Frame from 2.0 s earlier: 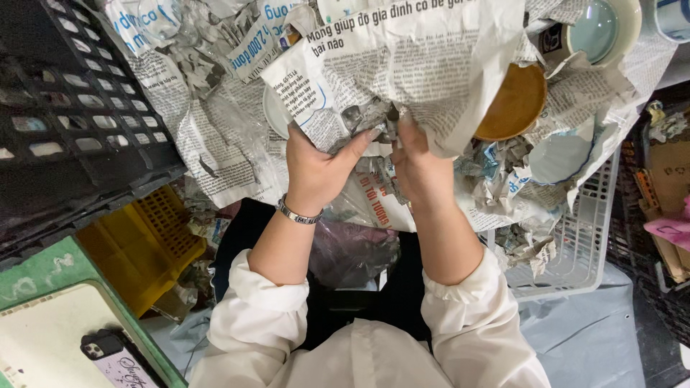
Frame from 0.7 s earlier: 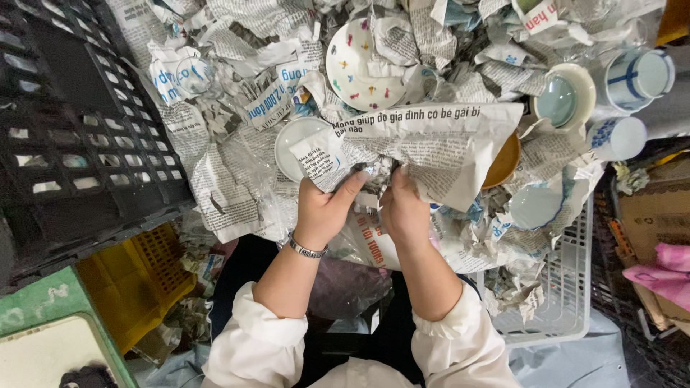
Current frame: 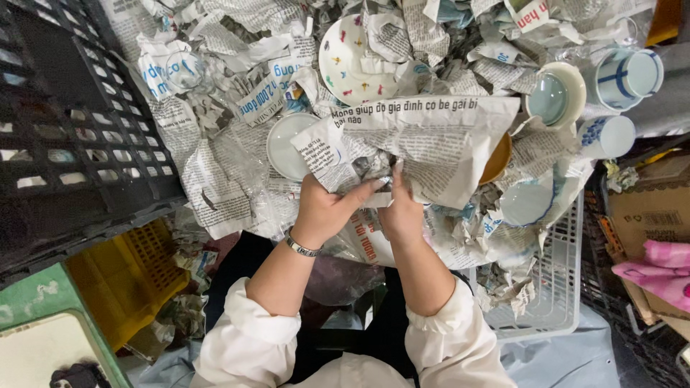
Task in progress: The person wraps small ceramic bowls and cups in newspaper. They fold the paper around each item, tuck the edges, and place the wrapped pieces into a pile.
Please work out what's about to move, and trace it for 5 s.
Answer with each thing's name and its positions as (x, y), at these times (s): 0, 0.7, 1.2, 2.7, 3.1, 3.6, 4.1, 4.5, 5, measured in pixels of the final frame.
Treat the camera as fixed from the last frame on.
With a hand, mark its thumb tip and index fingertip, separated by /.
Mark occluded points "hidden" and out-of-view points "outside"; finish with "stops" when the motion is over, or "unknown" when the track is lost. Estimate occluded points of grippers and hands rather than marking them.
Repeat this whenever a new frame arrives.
printed newspaper sheet: (405, 145) (403, 168) (448, 154) (414, 138) (411, 134) (410, 138) (424, 136) (406, 146) (334, 115)
left hand: (373, 185)/(369, 167) (357, 183)/(351, 167) (353, 181)/(348, 155) (342, 167)/(341, 156) (328, 162)/(337, 165) (317, 162)/(335, 159) (334, 168)/(335, 174) (368, 262)/(359, 160) (313, 157)/(312, 132)
right hand: (401, 167)/(391, 163) (369, 193)/(368, 178) (423, 169)/(422, 153) (407, 163)/(403, 147) (408, 163)/(411, 142) (404, 177)/(407, 151) (396, 169)/(414, 150) (444, 161)/(476, 146) (413, 176)/(444, 172)

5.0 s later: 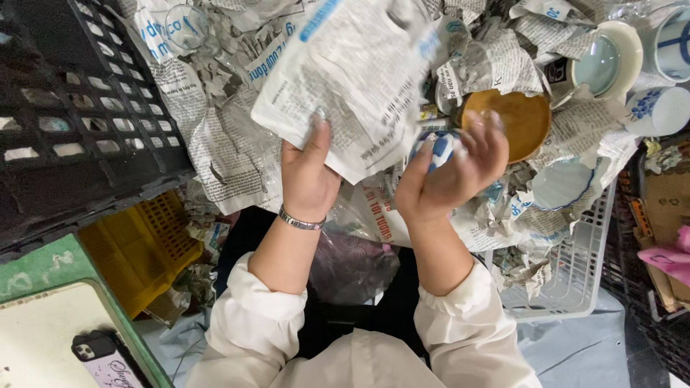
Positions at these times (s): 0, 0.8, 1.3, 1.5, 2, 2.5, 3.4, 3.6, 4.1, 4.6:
printed newspaper sheet: (345, 81) (394, 128) (400, 94) (413, 89) (417, 88) (420, 87) (422, 87) (419, 93) (426, 92) (419, 105)
left hand: (321, 128)/(321, 100) (342, 149)/(332, 111) (314, 130)/(313, 102) (315, 127)/(320, 103) (301, 125)/(322, 109) (299, 123)/(322, 105) (316, 130)/(313, 90) (350, 133)/(325, 84) (340, 129)/(337, 102) (334, 125)/(339, 121)
right hand: (432, 150)/(469, 147) (446, 158)/(460, 112) (449, 127)/(480, 92) (463, 122)/(490, 100) (470, 116)/(507, 86) (469, 115)/(505, 89) (476, 118)/(500, 102) (474, 119)/(501, 101) (488, 117)/(506, 104) (472, 129)/(512, 106)

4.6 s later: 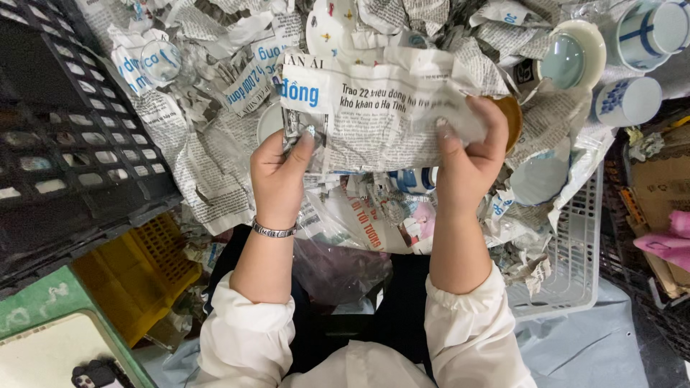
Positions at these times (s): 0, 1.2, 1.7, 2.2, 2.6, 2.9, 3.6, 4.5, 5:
printed newspaper sheet: (388, 113) (442, 100) (400, 100) (381, 178) (380, 173) (375, 163) (378, 173) (369, 149) (375, 194)
left hand: (307, 140)/(313, 136) (265, 155)/(296, 116) (315, 160)/(275, 90) (326, 171)/(319, 103) (316, 159)/(323, 125) (332, 151)/(330, 134) (345, 166)/(336, 122) (324, 142)/(302, 93) (340, 168)/(338, 120)
right hand: (442, 130)/(478, 105) (464, 136)/(441, 147) (440, 138)/(427, 149) (420, 169)/(426, 180) (417, 159)/(431, 174) (417, 150)/(420, 157) (426, 161)/(420, 167) (443, 142)/(439, 97) (432, 145)/(419, 123)

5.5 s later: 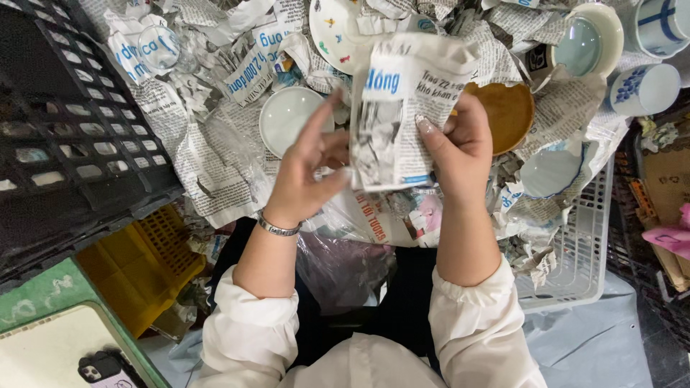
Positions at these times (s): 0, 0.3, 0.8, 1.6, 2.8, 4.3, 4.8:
printed newspaper sheet: (404, 113) (402, 109) (379, 90) (392, 216) (365, 152) (391, 120) (389, 119)
left hand: (351, 170)/(332, 97) (355, 156)/(356, 117) (336, 137)/(337, 106) (298, 167)/(349, 123) (359, 158)/(334, 140) (295, 128)/(305, 138) (294, 128)/(304, 138)
right hand: (426, 129)/(439, 99) (422, 130)/(426, 106) (402, 157)/(456, 82) (427, 180)/(416, 171) (343, 241)/(389, 116) (478, 117)/(465, 105) (477, 118)/(465, 105)

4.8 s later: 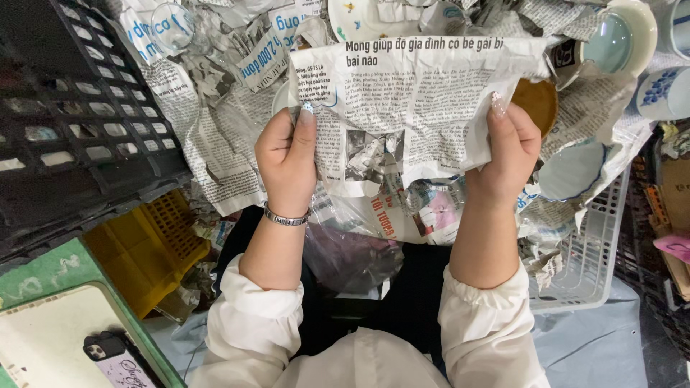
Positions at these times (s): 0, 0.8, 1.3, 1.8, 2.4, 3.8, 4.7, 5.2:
left hand: (308, 115)/(318, 126) (312, 113)/(320, 121) (312, 112)/(320, 118) (312, 112)/(318, 114) (312, 113)/(321, 115) (311, 112)/(316, 105) (301, 111)/(312, 107) (299, 111)/(312, 110)
right hand: (500, 114)/(488, 100) (495, 113)/(485, 98) (493, 113)/(481, 99) (488, 113)/(477, 101) stops

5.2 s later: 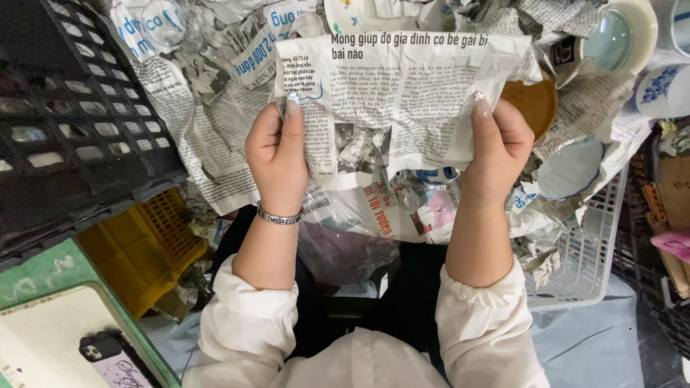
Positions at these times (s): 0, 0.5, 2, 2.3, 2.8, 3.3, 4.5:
printed newspaper sheet: (395, 101) (400, 103) (432, 118) (392, 119) (387, 190) (349, 117) (398, 146)
left hand: (293, 109)/(306, 108) (287, 112)/(301, 105) (338, 176)/(326, 90) (351, 193)/(277, 88) (387, 166)/(392, 118) (274, 103)/(257, 81) (311, 107)/(313, 97)
right hand: (483, 109)/(476, 97) (483, 106)/(479, 96) (505, 104)/(487, 118) (498, 112)/(464, 120) (428, 167)/(429, 151) (384, 145)/(452, 85) (513, 85)/(518, 72)

